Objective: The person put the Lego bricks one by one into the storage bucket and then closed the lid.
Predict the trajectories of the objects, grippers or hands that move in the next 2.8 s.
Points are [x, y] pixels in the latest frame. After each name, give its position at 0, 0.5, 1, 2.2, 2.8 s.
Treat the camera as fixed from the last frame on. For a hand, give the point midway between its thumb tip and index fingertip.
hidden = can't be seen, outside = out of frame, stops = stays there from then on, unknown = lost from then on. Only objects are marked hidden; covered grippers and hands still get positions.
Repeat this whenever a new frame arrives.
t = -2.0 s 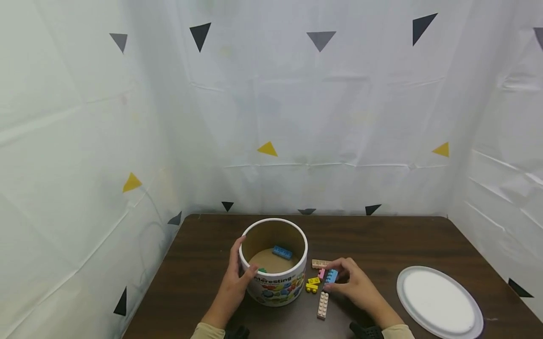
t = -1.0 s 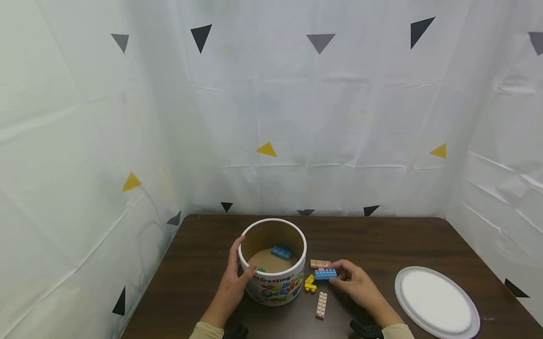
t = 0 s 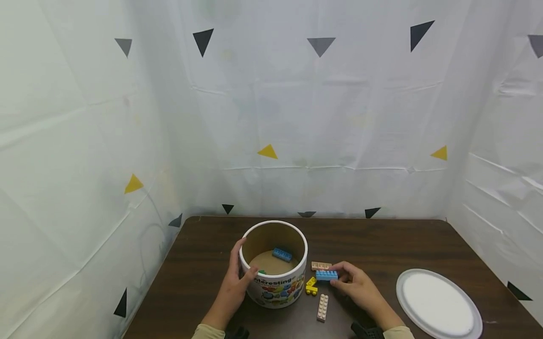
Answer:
light blue Lego brick: [327, 275] [327, 275] [326, 275] [328, 247] [285, 228]
right hand: [329, 270] [329, 270] [329, 270] [330, 245] [294, 227]

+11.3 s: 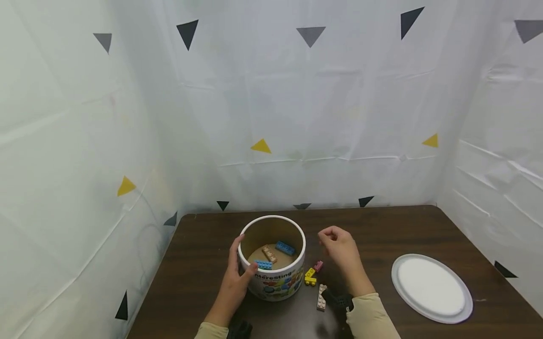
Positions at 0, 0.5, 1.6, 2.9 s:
small pink Lego brick: [318, 266] [318, 266] [319, 265] [290, 231]
right hand: [319, 233] [317, 255] [318, 258] [295, 225]

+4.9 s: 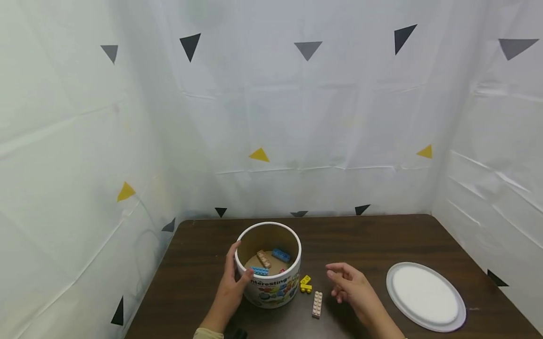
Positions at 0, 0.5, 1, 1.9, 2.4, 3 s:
long beige Lego brick: [317, 304] [317, 304] [317, 303] [277, 327] [291, 319] [279, 324]
right hand: [326, 265] [317, 283] [315, 294] [281, 318] [286, 315] [285, 313]

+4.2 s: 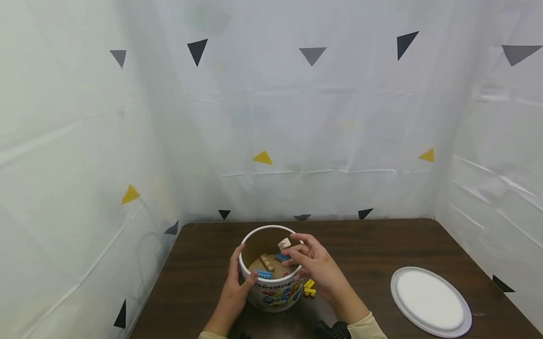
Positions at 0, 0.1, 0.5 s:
long beige Lego brick: [284, 245] [282, 252] [276, 273]

